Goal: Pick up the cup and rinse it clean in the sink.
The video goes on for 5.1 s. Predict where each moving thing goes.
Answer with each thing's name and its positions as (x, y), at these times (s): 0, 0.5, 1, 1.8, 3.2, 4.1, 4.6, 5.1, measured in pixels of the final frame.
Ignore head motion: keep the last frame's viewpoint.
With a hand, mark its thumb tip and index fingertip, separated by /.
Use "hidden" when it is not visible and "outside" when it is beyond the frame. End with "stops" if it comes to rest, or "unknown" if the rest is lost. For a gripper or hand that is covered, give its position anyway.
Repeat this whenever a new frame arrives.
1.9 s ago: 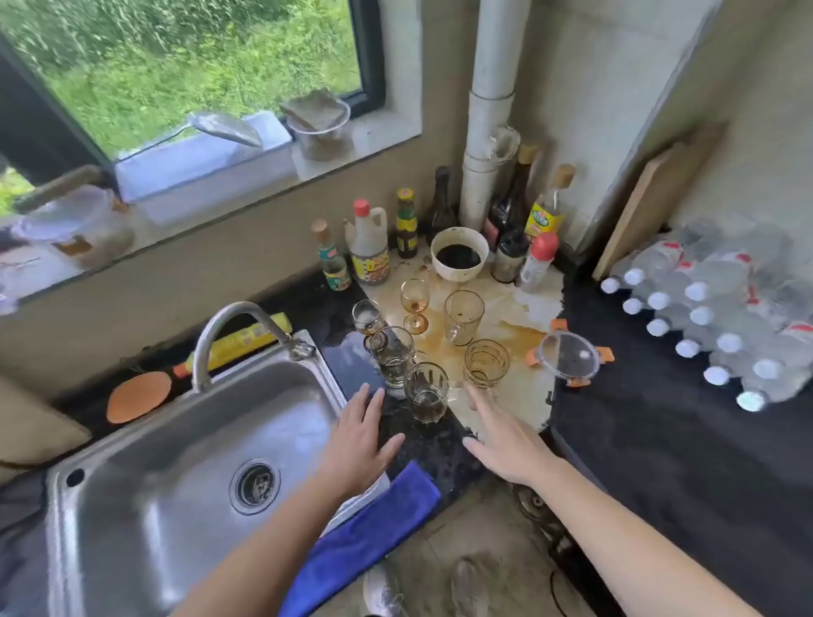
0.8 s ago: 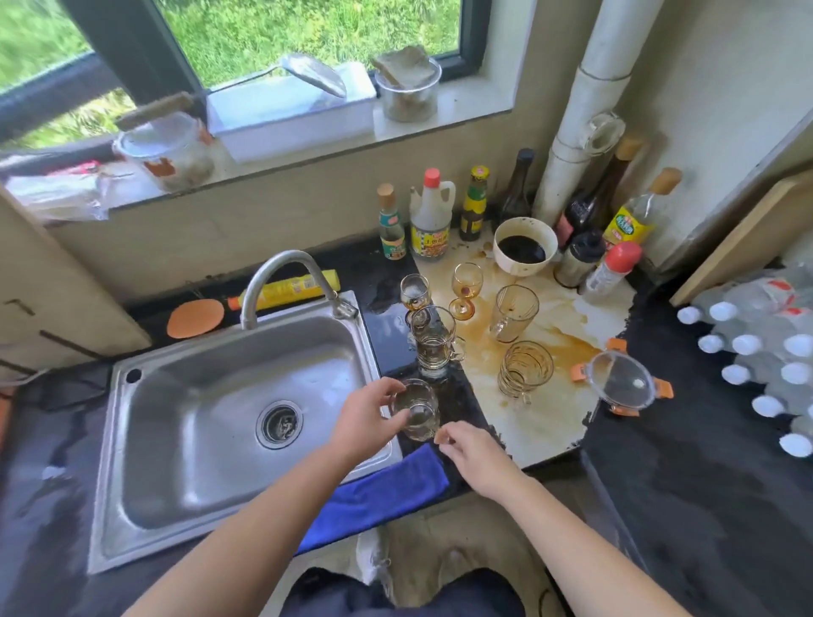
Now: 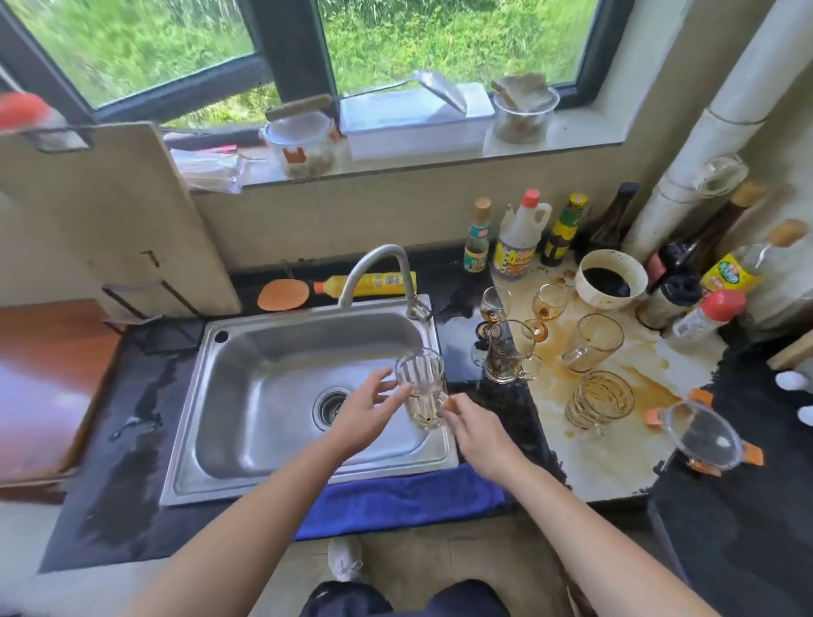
faceted clear glass mug: (423, 387) (330, 359) (328, 358) (334, 348) (322, 344) (311, 343) stops
metal faucet lever: (420, 310) (420, 310) (422, 310) (415, 305) (398, 297) stops
left hand: (414, 387)/(398, 372) (342, 390)/(338, 361) (331, 386)/(323, 366) (332, 372)/(323, 345) (318, 326)/(314, 338) (291, 334)/(319, 344) (292, 328)/(320, 342) (291, 323)/(323, 337)
right hand: (444, 413)/(447, 421) (352, 380)/(348, 388) (416, 317)/(430, 299) (431, 323)/(425, 313) (322, 329)/(338, 336) (311, 333)/(334, 322) (317, 335)/(331, 310) (328, 308)/(338, 315)

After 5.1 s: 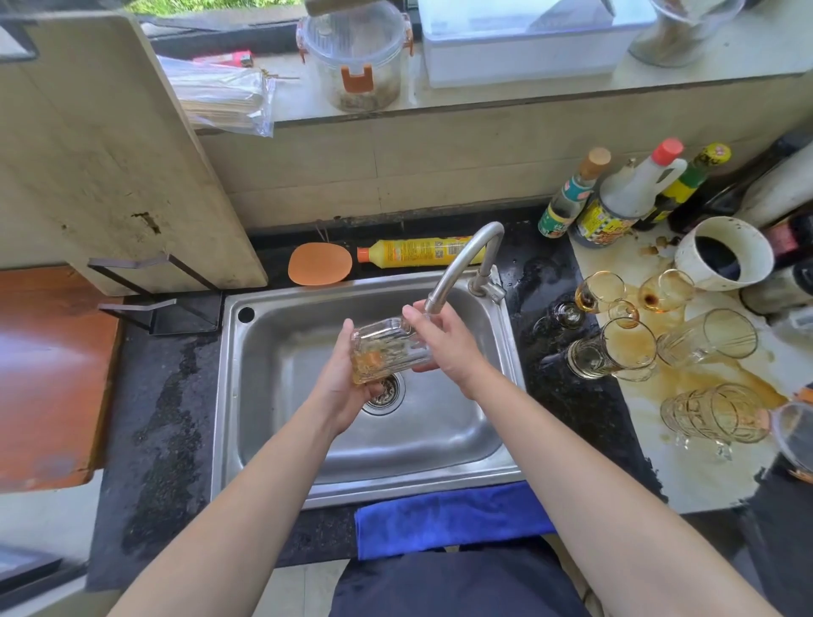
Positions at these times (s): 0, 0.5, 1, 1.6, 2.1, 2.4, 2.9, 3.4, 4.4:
faceted clear glass mug: (391, 349) (395, 343) (397, 345) (389, 342) (389, 344) (395, 343) (395, 354) (383, 346) (418, 342)
left hand: (354, 321)/(392, 337) (373, 325)/(364, 316) (370, 321)/(370, 331) (354, 320)/(378, 335) (356, 323)/(384, 340) (363, 327)/(396, 338) (364, 328)/(396, 343) (351, 324)/(383, 328) (394, 323)/(390, 319)
right hand: (406, 306)/(411, 310) (401, 361)/(411, 311) (397, 357)/(405, 302) (384, 363)/(403, 316) (391, 359)/(410, 322) (398, 351)/(415, 296) (396, 334)/(410, 309) (397, 325)/(411, 296) (433, 308)/(428, 316)

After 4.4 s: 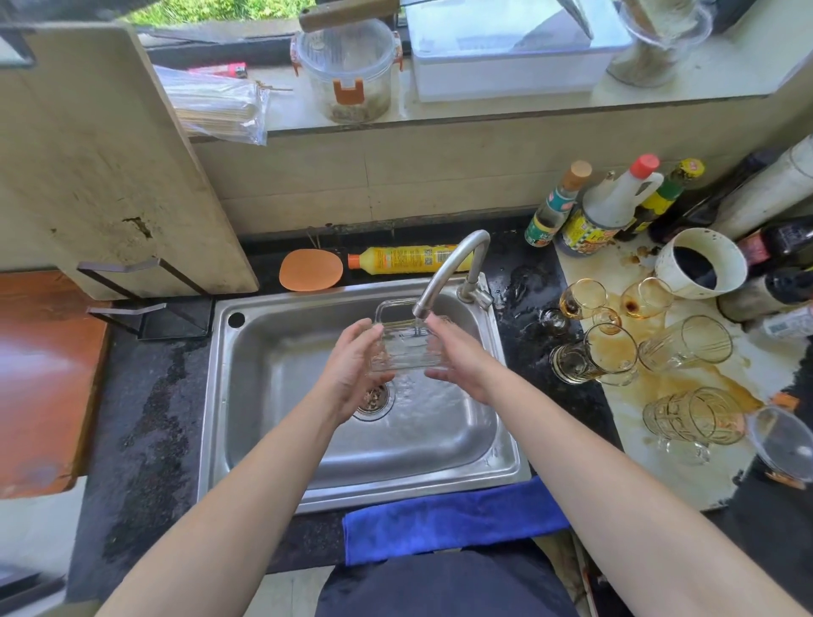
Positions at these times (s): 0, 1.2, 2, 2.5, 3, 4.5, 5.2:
faceted clear glass mug: (406, 346) (391, 350) (415, 344) (429, 345) (416, 340) (426, 345) (431, 343)
left hand: (384, 327)/(380, 324) (368, 335)/(392, 345) (430, 349)/(397, 312) (443, 354)/(420, 311) (417, 329)/(395, 321) (444, 351)/(417, 310) (445, 357)/(415, 323)
right hand: (422, 312)/(417, 321) (388, 341)/(409, 316) (440, 326)/(425, 340) (449, 326)/(431, 344) (423, 320)/(414, 326) (447, 309)/(434, 330) (450, 315)/(441, 332)

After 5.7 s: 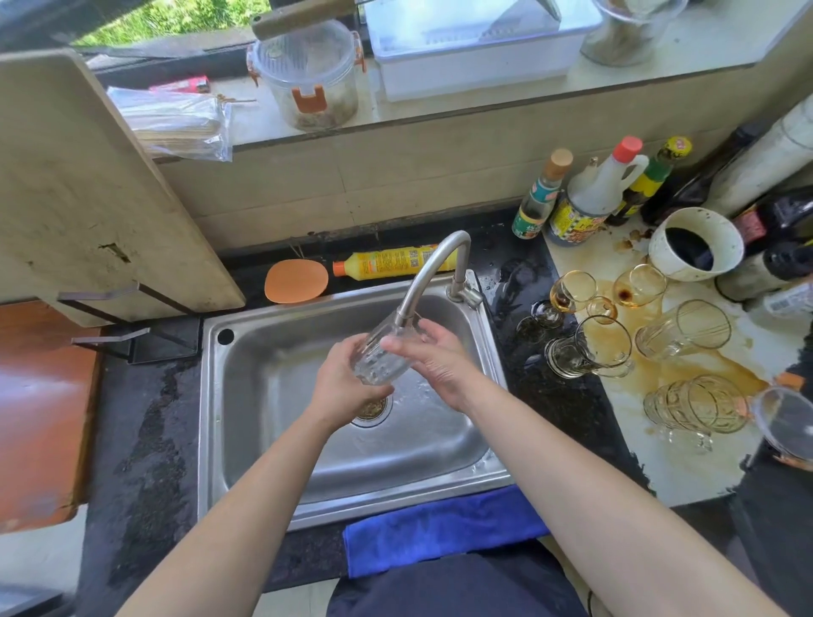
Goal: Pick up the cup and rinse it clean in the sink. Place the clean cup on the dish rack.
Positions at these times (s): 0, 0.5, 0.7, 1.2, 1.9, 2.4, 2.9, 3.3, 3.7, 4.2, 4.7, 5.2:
faceted clear glass mug: (387, 351) (383, 356) (392, 346) (397, 340) (388, 349) (368, 341) (332, 341) (322, 379) (368, 410) outside outside outside
left hand: (394, 390)/(373, 342) (355, 346)/(374, 362) (377, 333)/(393, 345) (382, 326)/(404, 335) (373, 319)/(380, 326) (371, 352)/(337, 326) (350, 360)/(305, 315) (335, 401)/(300, 354) (386, 456)/(358, 392) outside outside unknown
right hand: (378, 349)/(410, 327) (372, 382)/(381, 330) (372, 374)/(391, 317) (373, 368)/(404, 307) (388, 371)/(410, 321) (377, 381)/(396, 325) (401, 363)/(404, 333) (412, 408)/(426, 374) (456, 509)/(470, 501) outside outside outside

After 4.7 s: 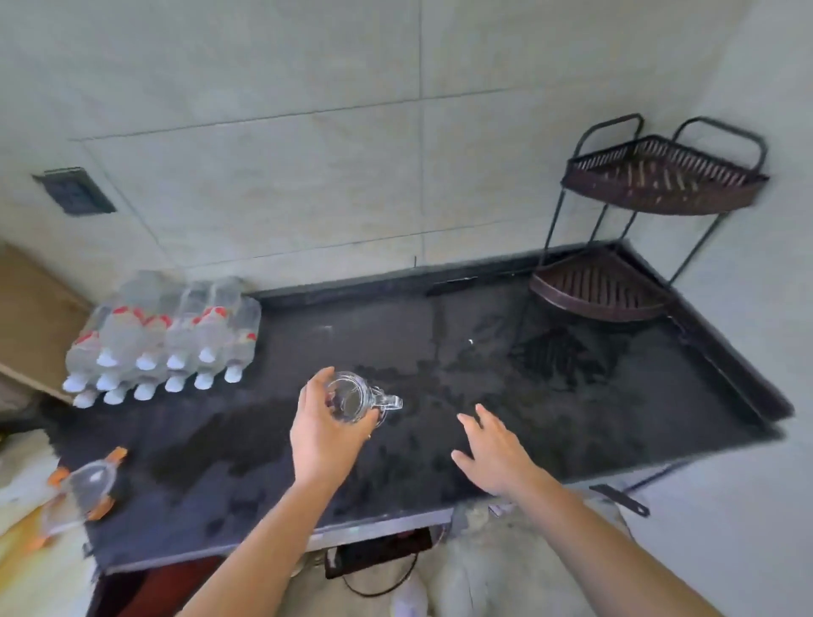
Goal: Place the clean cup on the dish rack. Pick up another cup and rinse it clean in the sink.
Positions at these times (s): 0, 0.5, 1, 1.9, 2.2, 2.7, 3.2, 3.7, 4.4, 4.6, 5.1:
faceted clear glass mug: (354, 399) (542, 292) (596, 268) (603, 261) (603, 261) hidden hidden hidden hidden hidden hidden
left hand: (377, 410)/(335, 368) (568, 298)/(552, 261) (625, 269)/(600, 242) (524, 306)/(505, 281) (354, 378)/(307, 352) outside outside outside outside outside outside
right hand: (455, 447)/(465, 409) (591, 356)/(609, 333) (619, 329)/(633, 301) (563, 313)/(569, 284) (437, 316)/(439, 269) outside outside outside outside outside outside

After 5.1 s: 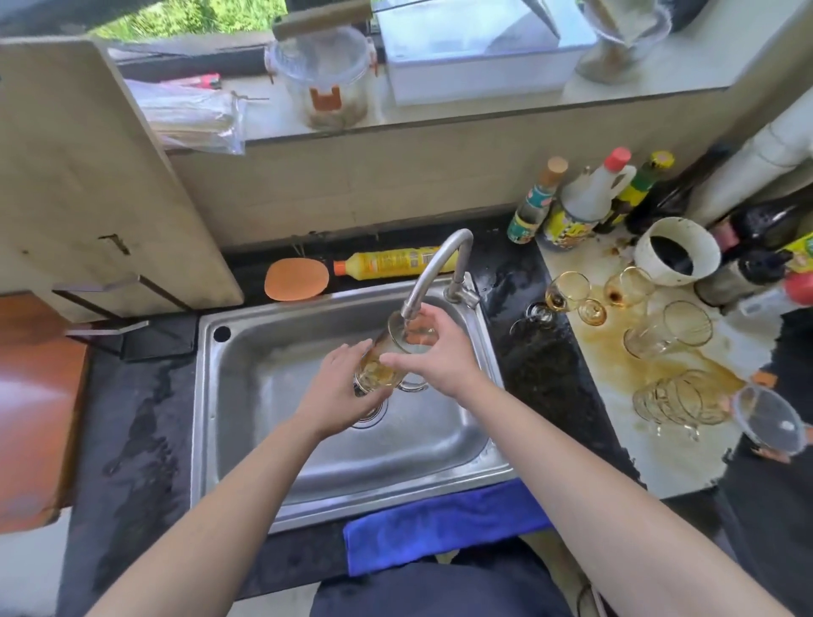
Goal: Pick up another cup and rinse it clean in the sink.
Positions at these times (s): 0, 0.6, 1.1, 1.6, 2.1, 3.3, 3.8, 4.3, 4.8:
smooth glass mug with round handle: (394, 352) (373, 356) (391, 357) (395, 357) (375, 355) (397, 348) (402, 352) (407, 351) (386, 347)
left hand: (390, 389)/(370, 345) (371, 398)/(355, 365) (375, 388)/(366, 340) (389, 385)/(371, 339) (378, 377)/(353, 331) (405, 326)/(376, 309) (396, 325)/(383, 330) (392, 312)/(394, 318) (375, 313)/(374, 323)
right hand: (381, 359)/(409, 308) (377, 346)/(395, 326) (398, 357)/(413, 324) (407, 322)/(418, 329) (411, 327)/(411, 325) (433, 341)/(429, 344) (431, 341)/(440, 336) (443, 311)/(430, 313) (416, 332)/(426, 312)

